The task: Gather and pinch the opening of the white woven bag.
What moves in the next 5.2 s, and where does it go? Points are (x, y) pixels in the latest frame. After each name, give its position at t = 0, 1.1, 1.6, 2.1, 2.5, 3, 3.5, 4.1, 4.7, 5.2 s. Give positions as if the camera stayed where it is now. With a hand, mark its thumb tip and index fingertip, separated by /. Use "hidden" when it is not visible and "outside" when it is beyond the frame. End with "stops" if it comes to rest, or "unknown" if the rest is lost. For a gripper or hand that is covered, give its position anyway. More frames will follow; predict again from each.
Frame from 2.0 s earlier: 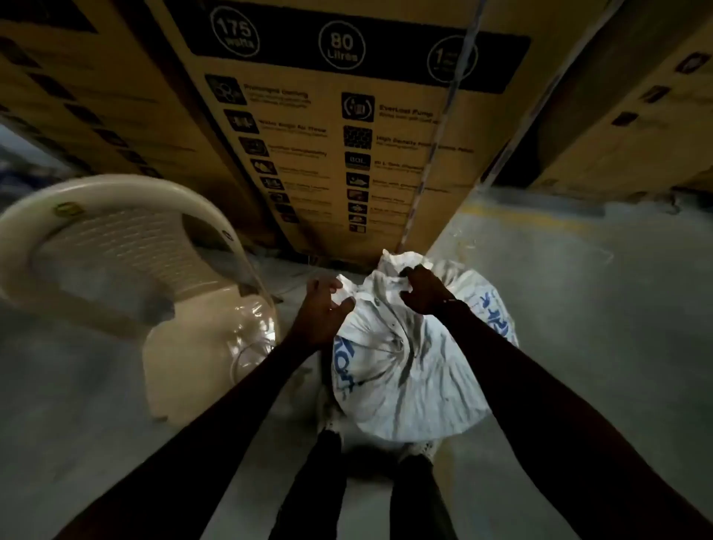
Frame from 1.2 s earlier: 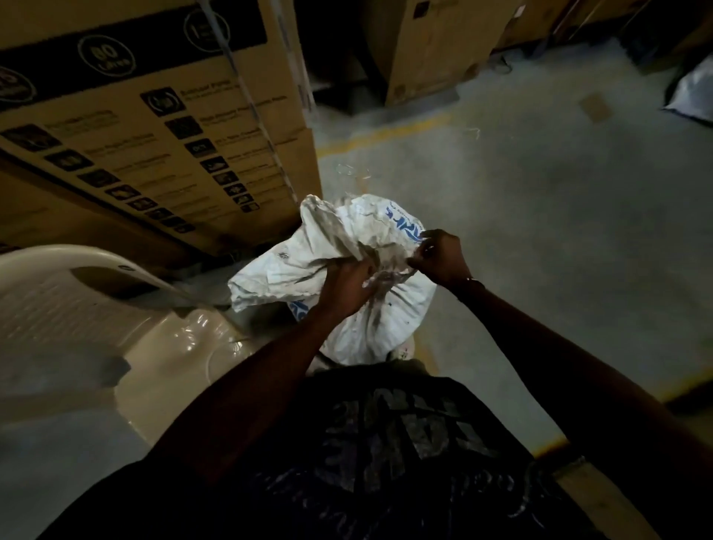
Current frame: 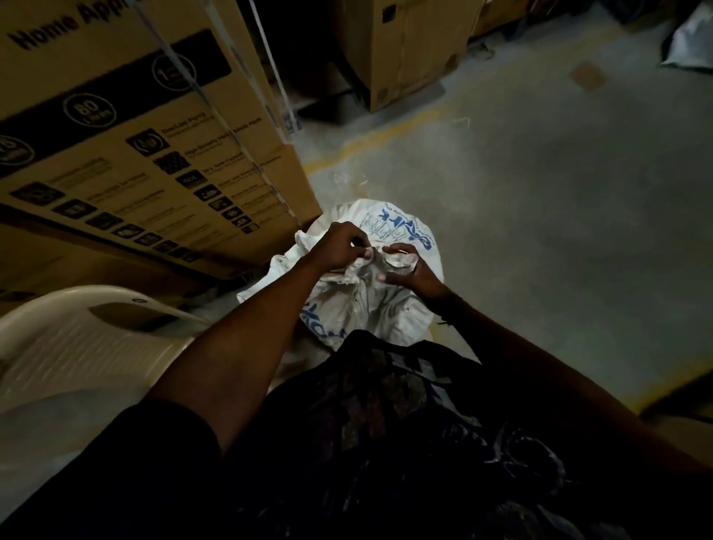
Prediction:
white woven bag with blue print: (371, 278) (360, 285) (362, 278) (359, 279) (354, 272) (348, 271) (347, 274) (349, 275) (342, 279) (348, 278)
left hand: (366, 257)/(364, 256) (342, 268)/(339, 265) (362, 239)/(354, 227) (335, 275)/(328, 246) (348, 238)/(343, 234) (329, 257)/(325, 252) (330, 256)/(326, 223) (347, 236)/(344, 237) (295, 250)/(278, 228) (325, 277)/(297, 234)
right hand: (378, 279)/(388, 259) (387, 241)/(386, 235) (361, 249)/(369, 235) (374, 262)/(378, 246) (354, 258)/(362, 231) (364, 243)/(378, 229) (362, 247)/(370, 234) (345, 245)/(351, 229) (351, 241)/(363, 229) (352, 245)/(363, 229)

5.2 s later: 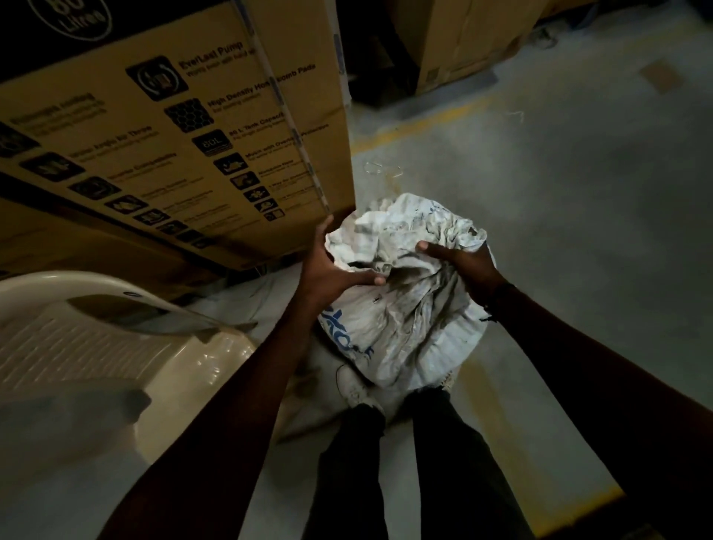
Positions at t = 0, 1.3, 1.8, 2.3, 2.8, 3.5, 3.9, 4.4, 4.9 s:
white woven bag with blue print: (407, 292) (429, 294) (419, 312) (407, 319) (414, 329) (405, 314) (399, 309) stops
left hand: (378, 289)/(343, 227) (453, 233)/(423, 218) (448, 245)/(404, 224) (419, 282)/(412, 232) (449, 249)/(415, 247) (423, 282)/(362, 250) (399, 262)/(377, 243) (417, 277)/(399, 249) (416, 303)/(383, 256)
right hand: (418, 249)/(428, 228) (450, 220)/(436, 225) (390, 277)/(424, 230) (393, 285)/(394, 245) (415, 270)/(431, 252) (387, 254)/(386, 224) (394, 287)/(397, 241) (376, 282)/(386, 253) (385, 274)/(377, 275)

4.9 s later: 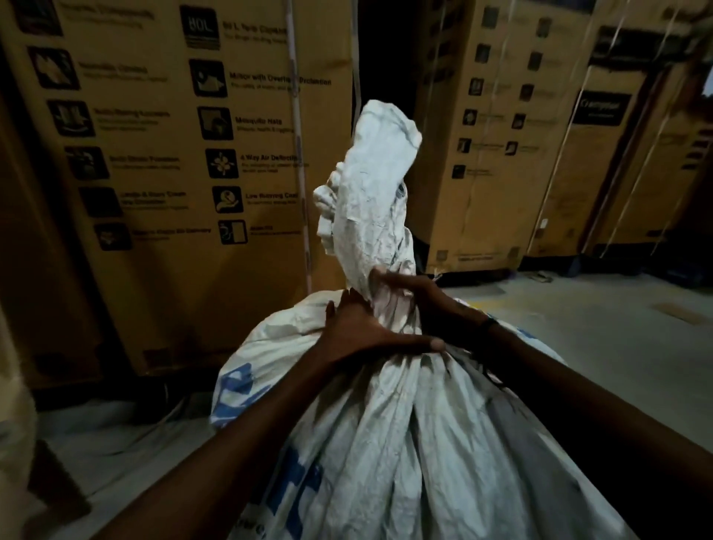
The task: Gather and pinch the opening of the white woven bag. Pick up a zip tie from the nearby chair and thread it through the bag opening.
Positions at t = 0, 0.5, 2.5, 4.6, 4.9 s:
white woven bag with blue print: (401, 390) (415, 397) (390, 387) (392, 406) (392, 406)
white zip tie with tag: outside outside outside (174, 339) (225, 310)
left hand: (437, 343)/(375, 283) (440, 320)/(397, 282) (354, 256)/(365, 312) (142, 341)/(155, 348) (199, 314)/(203, 319)
right hand: (376, 277)/(359, 285) (442, 309)/(435, 312) (363, 305)/(387, 281) (278, 326)/(290, 308) (422, 264)/(428, 272)

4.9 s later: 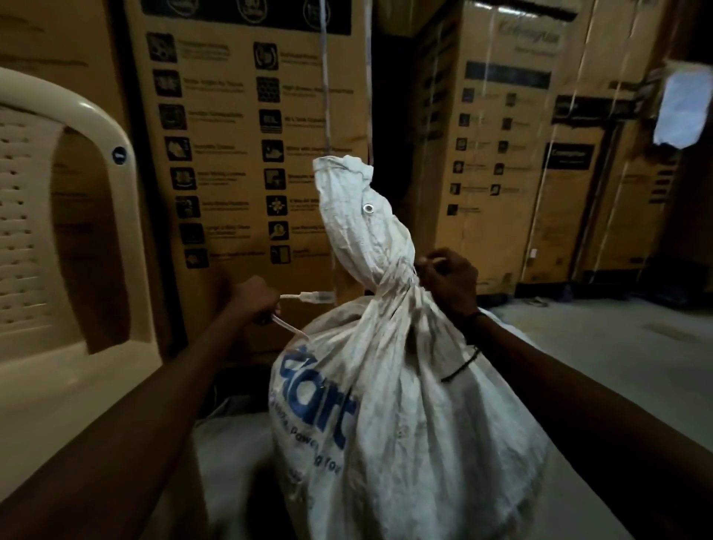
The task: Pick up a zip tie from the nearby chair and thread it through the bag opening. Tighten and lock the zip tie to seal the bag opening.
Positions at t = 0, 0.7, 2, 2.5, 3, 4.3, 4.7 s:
white woven bag with blue print: (401, 379) (401, 379) (401, 379) (401, 379) (401, 379) (418, 379) (416, 385)
white zip tie with tag: (292, 296) (427, 290) (435, 283) (440, 284) (445, 286) (444, 306) (437, 305)
left hand: (272, 301)/(272, 306) (357, 304)/(368, 312) (353, 308)/(360, 304) (356, 311)/(363, 304) (374, 303)/(378, 298) (425, 304)/(422, 315) (426, 308)/(419, 307)
right hand: (419, 262)/(423, 268) (430, 285)/(434, 278) (443, 285)/(438, 282) (446, 281)/(445, 281) (452, 286)/(450, 289) (445, 300)/(439, 303) (442, 304)/(432, 300)

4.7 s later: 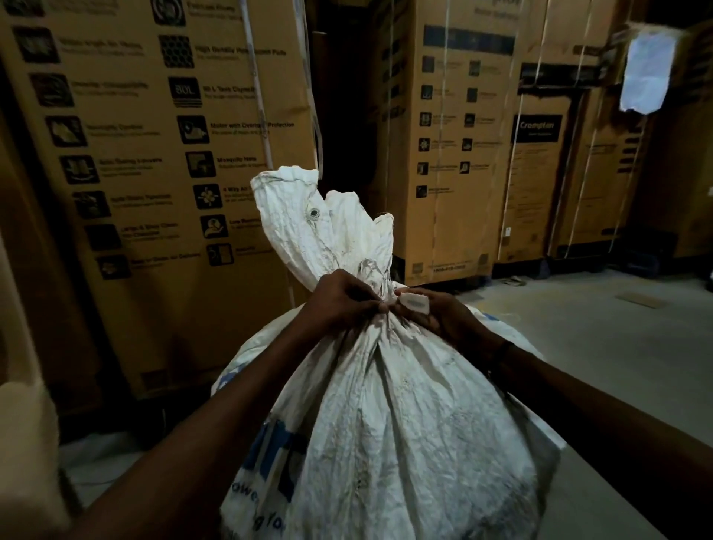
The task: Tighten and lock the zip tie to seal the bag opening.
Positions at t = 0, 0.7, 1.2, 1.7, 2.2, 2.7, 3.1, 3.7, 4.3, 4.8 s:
white woven bag with blue print: (384, 395) (389, 397) (387, 398) (388, 398) (390, 397) (384, 404) (389, 415) (398, 409) (384, 407) (385, 407)
white zip tie with tag: (401, 301) (406, 303) (405, 301) (404, 304) (396, 305) (387, 305) (384, 310) (372, 305) (358, 314) (357, 311)
left hand: (387, 306)/(379, 305) (396, 302)/(384, 304) (396, 303)/(385, 305) (397, 304)/(390, 309) (380, 312)/(375, 300) (404, 317)/(376, 318) (380, 306)/(360, 309) (365, 305)/(348, 322) (363, 309)/(341, 327) (363, 303)/(345, 321)
right hand: (407, 299)/(395, 294) (409, 301)/(402, 296) (410, 304)/(397, 299) (410, 310)/(403, 299) (397, 307)/(402, 309) (402, 304)/(404, 310) (405, 306)/(407, 312) (416, 292)/(417, 299) (381, 310)/(370, 301) (386, 300)/(382, 315)

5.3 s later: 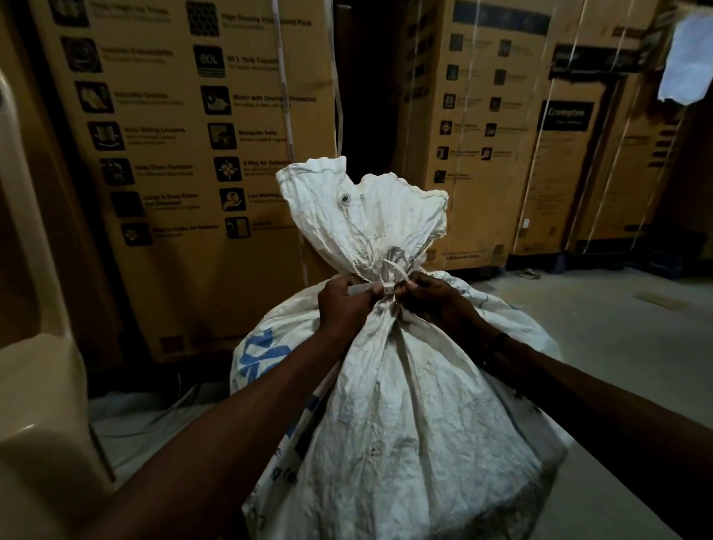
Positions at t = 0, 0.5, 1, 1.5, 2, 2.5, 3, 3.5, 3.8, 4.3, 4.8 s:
white zip tie with tag: (384, 286) (376, 285) (377, 286) (376, 287) (375, 289) (375, 289) (377, 294) (377, 292) (376, 292) (368, 290) (368, 279)
left hand: (384, 281)/(364, 300) (377, 286)/(358, 302) (371, 287)/(357, 302) (374, 287)/(358, 304) (378, 291)/(366, 298) (373, 295)/(366, 295) (377, 311)/(376, 303) (388, 287)/(378, 288) (380, 293)/(369, 286) (335, 294)/(338, 292) (347, 291)/(348, 287)
right hand: (400, 284)/(401, 290) (399, 276)/(396, 280) (403, 286)/(406, 285) (397, 288)/(401, 287) (388, 290)/(392, 287) (390, 290)/(394, 287) (383, 293)/(383, 277) (388, 293)/(382, 287) (382, 293)/(380, 285) (381, 290)/(377, 281) (381, 291)/(355, 267)

